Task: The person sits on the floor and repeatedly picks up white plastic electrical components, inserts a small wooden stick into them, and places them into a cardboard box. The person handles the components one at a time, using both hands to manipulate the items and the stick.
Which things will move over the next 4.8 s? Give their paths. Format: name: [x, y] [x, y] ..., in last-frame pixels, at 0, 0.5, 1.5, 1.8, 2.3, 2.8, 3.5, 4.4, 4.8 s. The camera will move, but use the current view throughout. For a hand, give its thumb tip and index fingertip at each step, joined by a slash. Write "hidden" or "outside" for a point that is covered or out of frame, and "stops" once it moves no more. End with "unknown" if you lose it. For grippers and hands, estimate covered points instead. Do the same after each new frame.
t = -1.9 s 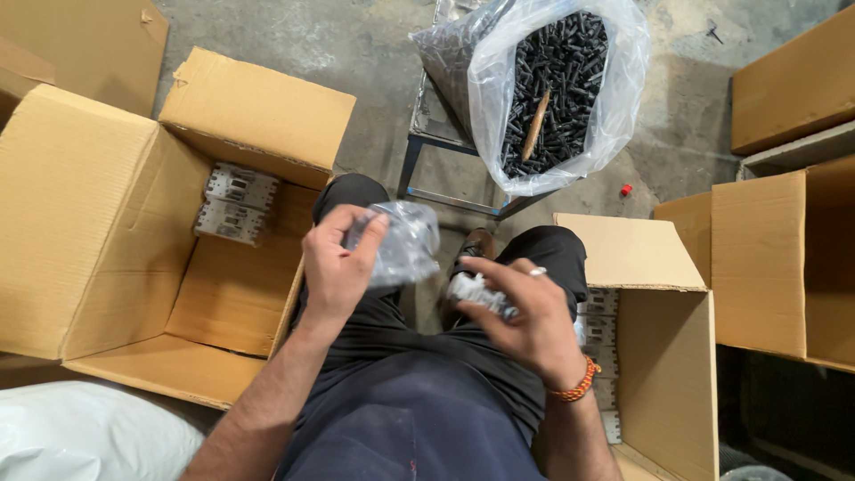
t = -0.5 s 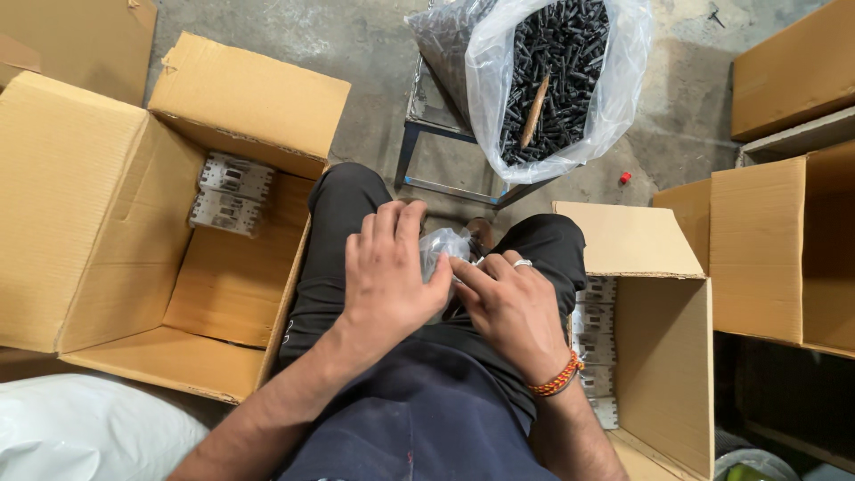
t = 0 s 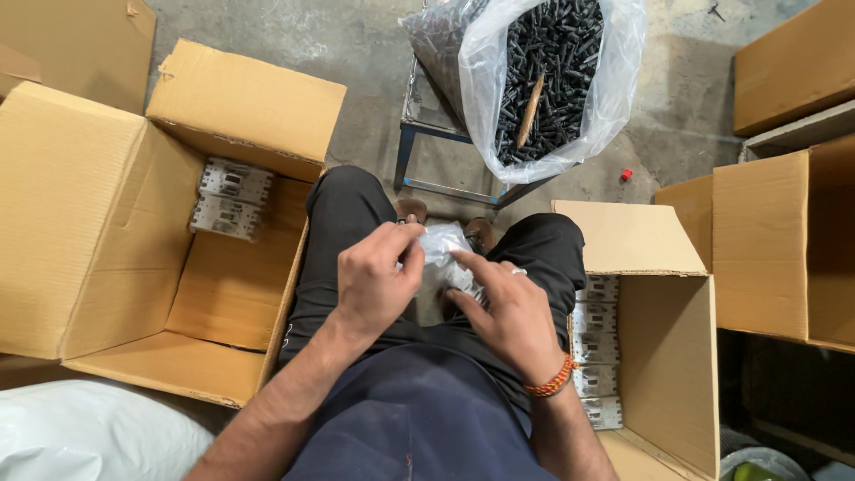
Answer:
white plastic electrical component: [462, 278] [528, 264] [490, 266] [467, 264] [458, 275] [456, 269] [444, 286] [397, 290] [506, 280]
small clear plastic bag: [440, 251] [437, 251] [436, 222] [419, 229] [465, 262] [463, 265] [451, 263] [398, 287] [503, 276]
left hand: [416, 240]/[418, 226] [425, 225]/[422, 224] [463, 258]/[456, 260] [453, 255]/[449, 256] [443, 256]/[442, 260] [433, 249]/[429, 255] [449, 290]/[449, 263] [400, 274]/[396, 269] [414, 249]/[425, 251]
right hand: [452, 295]/[455, 251] [563, 299]/[579, 271] [508, 284]/[512, 264] [502, 282]/[498, 261] [483, 281]/[486, 243] [499, 278]/[503, 237] [453, 270]/[443, 249] [416, 290]/[415, 263] [540, 270]/[532, 251]

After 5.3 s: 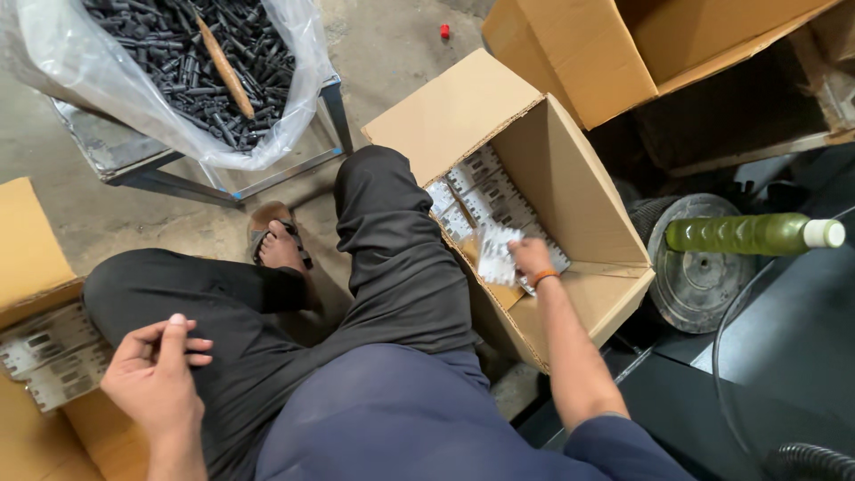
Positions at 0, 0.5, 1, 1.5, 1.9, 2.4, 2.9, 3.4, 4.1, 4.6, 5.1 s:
white plastic electrical component: [498, 254] [471, 244] hidden hidden hidden hidden hidden hidden hidden hidden hidden
white plastic electrical component: [70, 379] [70, 379] [70, 379] [70, 379] [71, 377] outside [143, 390] [136, 431] [138, 429] [156, 405] [178, 400]
small clear plastic bag: [496, 253] [471, 244] hidden hidden hidden hidden hidden hidden hidden hidden hidden
small clear plastic bag: [70, 379] [70, 379] [70, 379] [70, 379] [71, 377] [8, 415] [128, 379] [128, 421] [145, 424] [163, 388] [184, 391]
left hand: [175, 320]/[179, 327] [221, 315]/[216, 334] [198, 327]/[192, 340] [137, 355]/[142, 362] [101, 357]/[119, 350] [65, 402]/[75, 378] [279, 359]/[248, 315] [191, 387]/[210, 337] [230, 382]/[220, 352] [183, 348]/[206, 335] [171, 347]/[218, 332]
right hand: [505, 238]/[506, 247] [459, 259]/[462, 258] [458, 262]/[466, 268] [400, 213]/[411, 215] [360, 210]/[385, 217] [366, 207]/[388, 212] [269, 321]/[262, 292] [279, 354]/[277, 314] [300, 335]/[299, 314] [317, 331]/[312, 324] [319, 326]/[303, 303]

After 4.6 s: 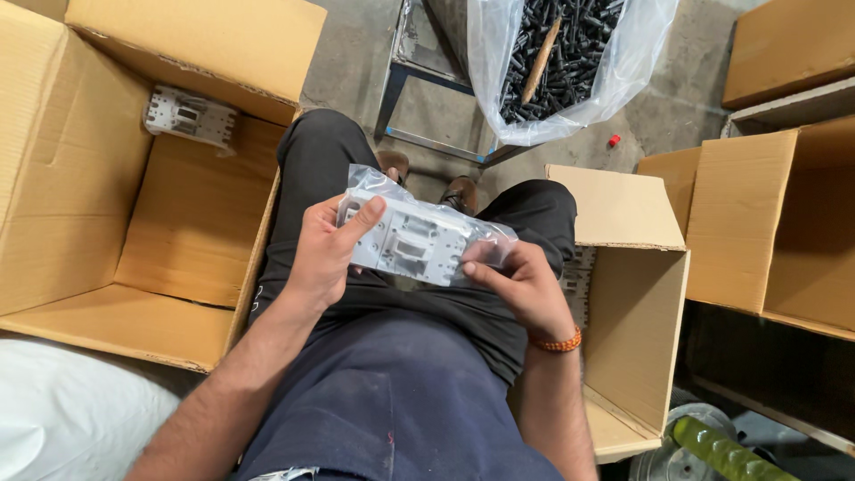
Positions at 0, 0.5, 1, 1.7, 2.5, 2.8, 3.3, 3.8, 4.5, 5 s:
white plastic electrical component: [407, 240] [419, 249] [451, 238] [356, 213] [329, 219] [331, 216] [355, 208] [364, 216] [369, 221] [330, 200]
small clear plastic bag: [425, 232] [430, 246] [367, 202] [336, 178] [316, 180] [311, 175] [330, 166] [346, 176] [368, 193] [312, 157]
small black plastic pin: hidden hidden hidden hidden hidden [519, 100] [418, 227] [403, 227] hidden hidden
left hand: [376, 204]/[389, 206] [363, 195]/[399, 212] [324, 175]/[348, 187] [363, 227]/[392, 193] [324, 212]/[364, 203] [332, 207]/[363, 190] [359, 199]/[386, 187] [376, 217]/[389, 191] [394, 230]/[396, 197] [330, 188]/[366, 173]
right hand: [467, 270]/[464, 261] [472, 266]/[460, 238] [502, 249]/[495, 229] [422, 242]/[400, 237] [505, 73]/[509, 62] [529, 103]/[523, 89] [438, 225]/[428, 221] [415, 226]/[421, 226] [413, 245]/[408, 233] [511, 100]/[517, 100]

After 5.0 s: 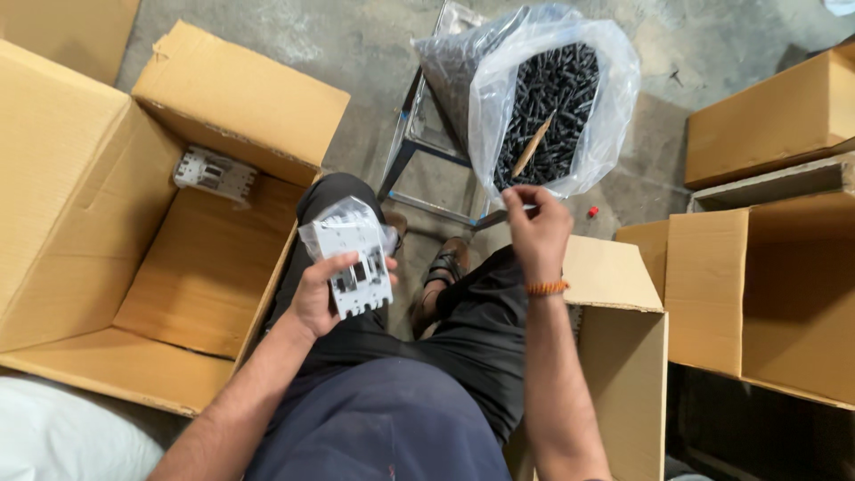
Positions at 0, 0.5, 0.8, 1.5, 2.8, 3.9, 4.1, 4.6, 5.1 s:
white plastic electrical component: [354, 265] [350, 263] [353, 263] [357, 264] [364, 270] [390, 258] [396, 254] [417, 253] [422, 249]
small clear plastic bag: [343, 227] [338, 228] [342, 226] [344, 229] [355, 241] [380, 223] [383, 223] [407, 199] [419, 190]
pointed wooden stick: [532, 147] [523, 145] [470, 263] [397, 277] [421, 279] [531, 151] stops
left hand: [352, 254]/[382, 243] [343, 255]/[378, 246] [342, 254]/[378, 246] [350, 255]/[379, 247] [375, 278]/[378, 248] [392, 265]/[402, 241] [394, 259]/[393, 237] [407, 251]/[374, 200] [405, 244]/[388, 210]
right hand: [509, 191]/[513, 192] [531, 157]/[540, 158] [512, 244]/[512, 243] [422, 275]/[430, 262] [426, 273]/[436, 273] [416, 294]/[410, 275] [421, 285]/[432, 267] [428, 297]/[447, 278] [421, 297]/[447, 278]

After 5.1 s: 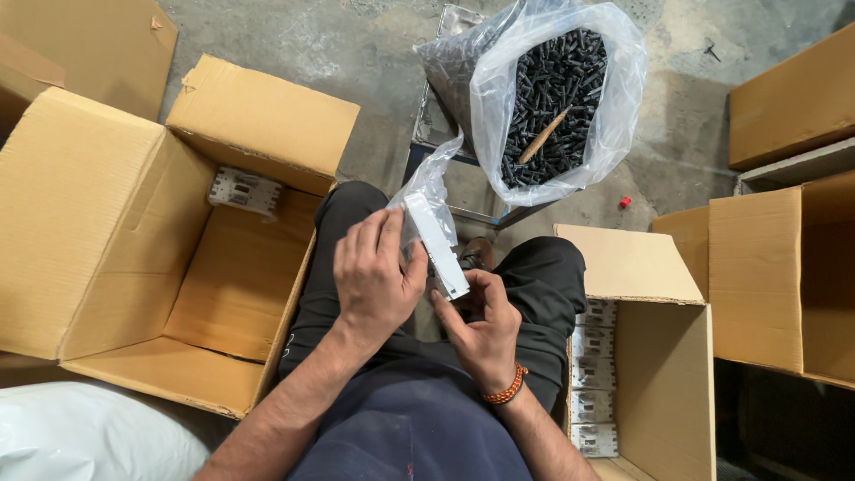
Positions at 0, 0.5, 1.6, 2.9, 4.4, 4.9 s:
white plastic electrical component: [436, 246] [444, 258] [461, 257] [446, 278] [400, 310] [410, 307]
small clear plastic bag: [426, 187] [423, 204] [428, 207] [457, 275] [400, 310] [410, 307]
left hand: [416, 243]/[396, 210] [405, 243]/[405, 229] [438, 254]/[435, 246] [426, 263]/[427, 257] [408, 300]/[404, 279] [418, 325]/[417, 291]
right hand: [437, 295]/[463, 275] [455, 283]/[473, 270] [479, 276]/[487, 262] [491, 279]/[498, 253] [414, 308]/[410, 270] [445, 316]/[431, 276]

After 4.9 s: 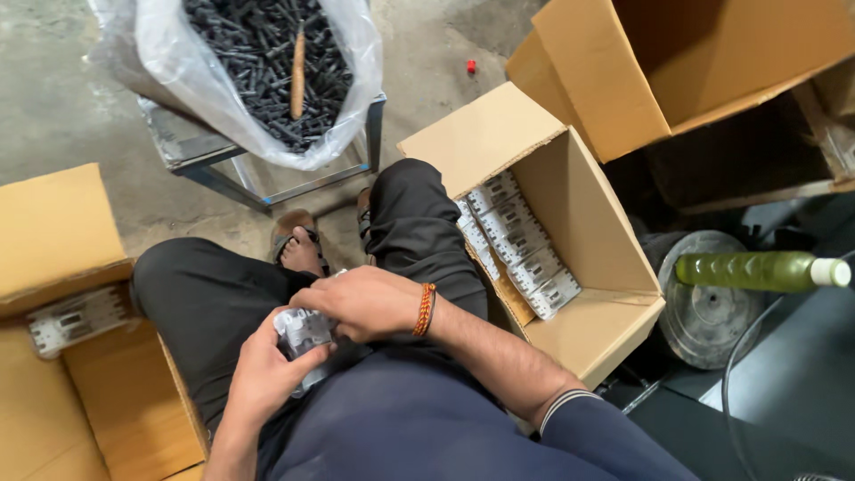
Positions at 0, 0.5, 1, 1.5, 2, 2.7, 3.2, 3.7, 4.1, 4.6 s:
white plastic electrical component: [306, 342] [436, 245] [516, 290] [495, 283] [477, 270] hidden hidden hidden hidden hidden
small clear plastic bag: [306, 342] [434, 244] [516, 290] [495, 283] [477, 270] hidden hidden hidden hidden hidden
left hand: [331, 347]/[314, 317] [272, 310]/[251, 287] [221, 299]/[217, 302] [221, 296]/[219, 301] [209, 292]/[206, 299] [226, 312]/[222, 316] [219, 321]/[215, 321] [212, 323]/[209, 325] [216, 334]/[185, 322] [239, 335]/[180, 322]
right hand: [338, 329]/[297, 305] [469, 261]/[475, 217] [522, 291]/[531, 274] [503, 284]/[505, 269] [477, 285]/[485, 262] [505, 276]/[511, 268] [496, 274]/[500, 261] [442, 279]/[458, 254] [393, 273]/[402, 264] [374, 294]/[392, 303]

